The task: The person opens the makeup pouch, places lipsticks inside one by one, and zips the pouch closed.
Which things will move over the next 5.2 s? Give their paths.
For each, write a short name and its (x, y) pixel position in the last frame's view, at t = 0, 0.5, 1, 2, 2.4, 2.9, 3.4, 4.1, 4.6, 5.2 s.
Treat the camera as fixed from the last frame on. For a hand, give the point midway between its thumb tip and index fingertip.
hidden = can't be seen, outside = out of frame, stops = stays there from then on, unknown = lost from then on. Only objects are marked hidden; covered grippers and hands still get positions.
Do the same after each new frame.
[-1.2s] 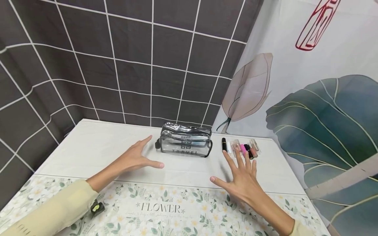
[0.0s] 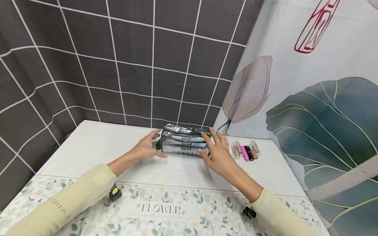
clear travel makeup pouch with black trim: (186, 142) (186, 141) (186, 142) (190, 139) (192, 138) (195, 137) (197, 137) (197, 136) (197, 136) (202, 137)
left hand: (165, 142) (166, 140) (167, 145) (175, 139) (178, 137) (181, 135) stops
right hand: (203, 141) (201, 139) (204, 140) (212, 140) (215, 140) (218, 141) (222, 139) (209, 130) (193, 125) (182, 128)

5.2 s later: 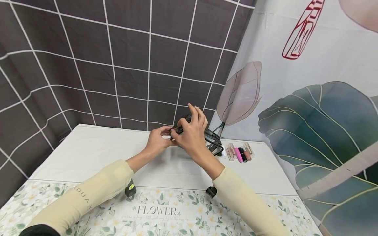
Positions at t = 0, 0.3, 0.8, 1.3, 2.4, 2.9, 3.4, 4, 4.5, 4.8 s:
clear travel makeup pouch with black trim: (197, 138) (198, 139) (200, 139) (200, 139) (199, 140) (196, 141) (191, 141) (187, 141) stops
left hand: (177, 135) (178, 135) (179, 136) (177, 136) (177, 136) (175, 140) (174, 143) (171, 145) (171, 148) (170, 149)
right hand: (178, 129) (179, 128) (181, 127) (178, 126) (178, 122) (182, 120) (186, 123) (196, 130) (210, 135) (217, 138)

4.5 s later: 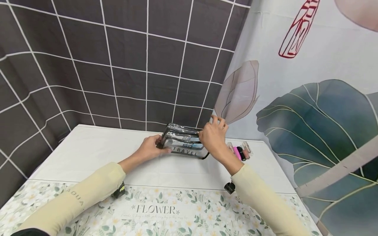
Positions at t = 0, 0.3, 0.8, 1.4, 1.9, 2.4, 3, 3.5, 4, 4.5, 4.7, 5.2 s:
left hand: (170, 147) (169, 148) (169, 150) (168, 151) (168, 150) (167, 141) (178, 133) (178, 135) (178, 137) stops
right hand: (208, 134) (215, 137) (217, 141) (214, 145) (215, 148) (216, 147) (229, 147) (238, 147) (248, 147) (254, 152) stops

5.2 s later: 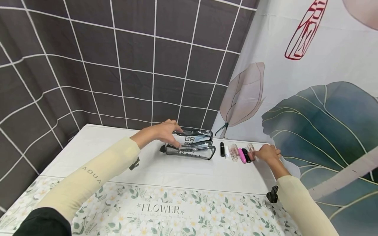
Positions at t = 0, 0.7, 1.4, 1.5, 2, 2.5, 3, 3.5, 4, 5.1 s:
nude lipstick with silver cap: (252, 147) (253, 148) (253, 143) (252, 142) (244, 136) (236, 130) (227, 127) (210, 129) (197, 135) hidden
right hand: (261, 156) (264, 154) (262, 151) (261, 150) (252, 142) (244, 135) (235, 130) (219, 132) (206, 137) (199, 139)

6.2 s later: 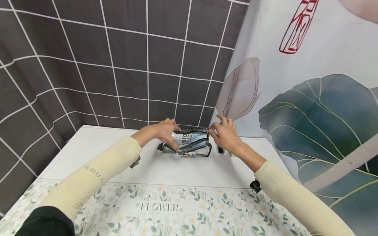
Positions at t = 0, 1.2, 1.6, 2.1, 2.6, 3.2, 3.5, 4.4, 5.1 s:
coral pink lipstick with silver cap: (248, 151) (248, 151) (248, 151) (248, 151) (247, 149) (248, 148) (248, 148) (247, 141) (237, 131)
right hand: (212, 131) (237, 135) (243, 139) (250, 146) (254, 153) (255, 152) (255, 152) (254, 147) (242, 135)

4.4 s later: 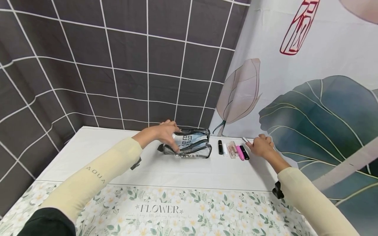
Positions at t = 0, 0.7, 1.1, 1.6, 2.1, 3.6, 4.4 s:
coral pink lipstick with silver cap: (247, 143) (238, 133) (228, 131) (216, 129) (203, 128) hidden hidden
right hand: (255, 149) (242, 136) (232, 133) (221, 131) (209, 130) (198, 136) (211, 130)

